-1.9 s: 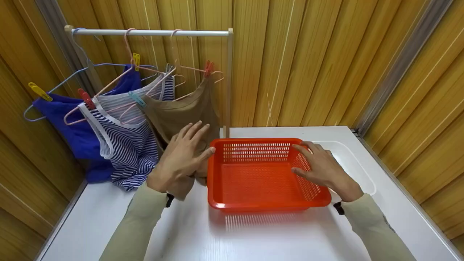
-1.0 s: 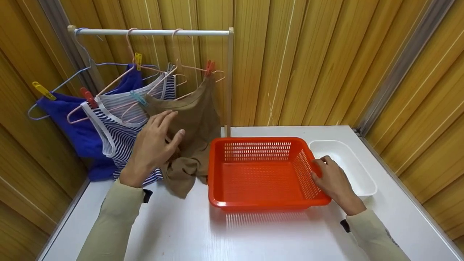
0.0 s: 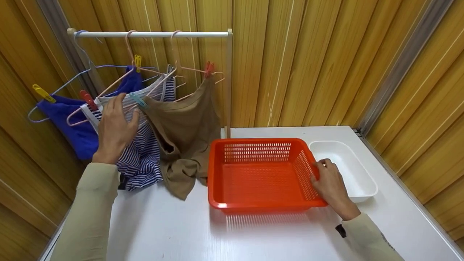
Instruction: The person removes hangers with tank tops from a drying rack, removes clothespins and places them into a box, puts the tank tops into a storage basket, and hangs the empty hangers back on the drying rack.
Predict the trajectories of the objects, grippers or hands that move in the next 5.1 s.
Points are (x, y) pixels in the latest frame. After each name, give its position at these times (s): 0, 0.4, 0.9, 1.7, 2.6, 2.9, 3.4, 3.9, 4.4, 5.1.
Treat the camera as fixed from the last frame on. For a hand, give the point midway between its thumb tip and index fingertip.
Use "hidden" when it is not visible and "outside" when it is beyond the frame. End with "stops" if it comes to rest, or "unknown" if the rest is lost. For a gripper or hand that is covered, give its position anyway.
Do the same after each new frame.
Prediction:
brown tank top: (186, 136) (186, 136) (187, 135) (190, 135) (189, 140) (187, 144) (187, 149) (195, 147) (203, 143) (226, 149)
pink wire hanger: (174, 82) (174, 82) (176, 82) (176, 77) (171, 86) (172, 92) (172, 104) (191, 106) (217, 104) (258, 117)
red clothespin: (210, 70) (210, 70) (210, 69) (209, 62) (207, 68) (208, 74) (210, 83) (231, 87) (255, 86) (296, 104)
teal clothespin: (138, 100) (138, 100) (143, 103) (141, 99) (132, 119) (130, 128) (125, 142) (138, 139) (169, 130) (205, 138)
left hand: (136, 103) (146, 109) (157, 109) (155, 107) (146, 127) (145, 136) (141, 149) (154, 147) (182, 137) (215, 148)

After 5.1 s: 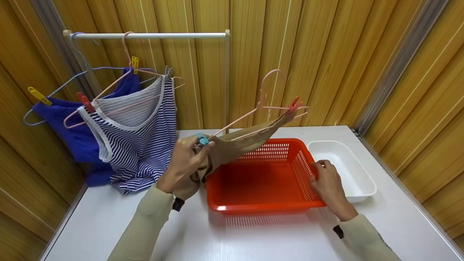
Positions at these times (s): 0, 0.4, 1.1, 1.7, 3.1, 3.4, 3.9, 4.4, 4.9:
brown tank top: (225, 151) (236, 156) (233, 159) stops
pink wire hanger: (256, 118) (265, 134) (263, 151) stops
red clothespin: (294, 104) (300, 123) (297, 142) (295, 145) (295, 145) (296, 143) (312, 136) (329, 147) (333, 165)
teal clothespin: (203, 139) (212, 151) (215, 167) stops
left hand: (213, 149) (221, 163) (224, 177) stops
right hand: (316, 172) (316, 171) (317, 172) (315, 153) (303, 145) (306, 142) (319, 135) (333, 149) (337, 167)

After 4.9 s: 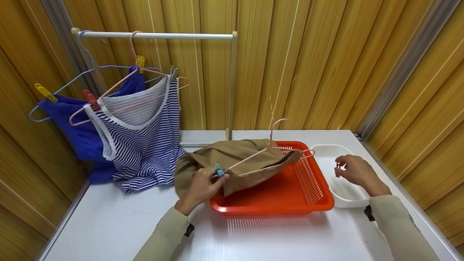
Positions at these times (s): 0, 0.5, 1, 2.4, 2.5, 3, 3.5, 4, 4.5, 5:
brown tank top: (234, 162) (234, 162) (234, 162) (231, 160) (229, 159) (226, 149) (229, 148) (230, 148) (230, 148) (220, 150)
pink wire hanger: (268, 156) (267, 155) (266, 155) (270, 143) (270, 143) (268, 153) stops
red clothespin: (338, 170) (337, 182) (332, 183) stops
right hand: (340, 171) (337, 182) (335, 166) (244, 163) (238, 165) (223, 169) (221, 172) (225, 173) (227, 173) (225, 167)

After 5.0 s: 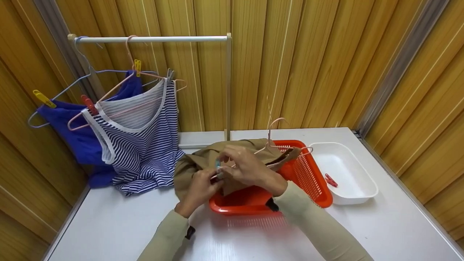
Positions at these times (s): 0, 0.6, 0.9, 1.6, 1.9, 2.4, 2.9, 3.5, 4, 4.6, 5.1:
brown tank top: (218, 151) (232, 161) stops
pink wire hanger: (266, 154) (252, 158) (265, 155) stops
teal clothespin: (219, 166) (254, 150) (276, 148) (319, 151) (329, 157) (332, 172) (331, 180) (331, 187) stops
right hand: (223, 167) (256, 154) (279, 150) (322, 153) (331, 160) (333, 175) (333, 183) (321, 159) (302, 150) (302, 151) (307, 147)

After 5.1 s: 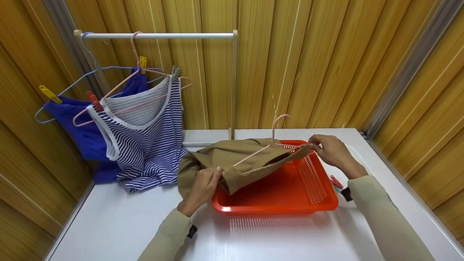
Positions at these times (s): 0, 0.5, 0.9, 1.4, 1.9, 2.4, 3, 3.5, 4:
right hand: (313, 148) (320, 145) (322, 145) (324, 151) (322, 153) (323, 155) (316, 159) (313, 161) (311, 152)

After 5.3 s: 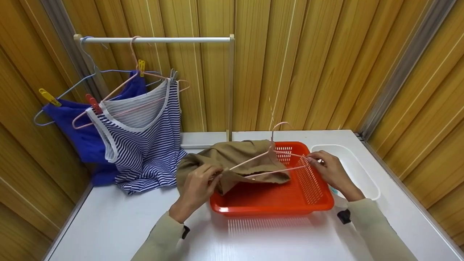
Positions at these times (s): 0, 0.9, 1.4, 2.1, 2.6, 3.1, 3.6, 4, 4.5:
pink wire hanger: (267, 161) (266, 162) (264, 161) (263, 163) (259, 163) (257, 163) (240, 154) (226, 150) (211, 139)
left hand: (226, 175) (202, 187) (205, 189) (207, 189) (219, 176) (218, 176) (201, 174) (188, 170) (173, 163)

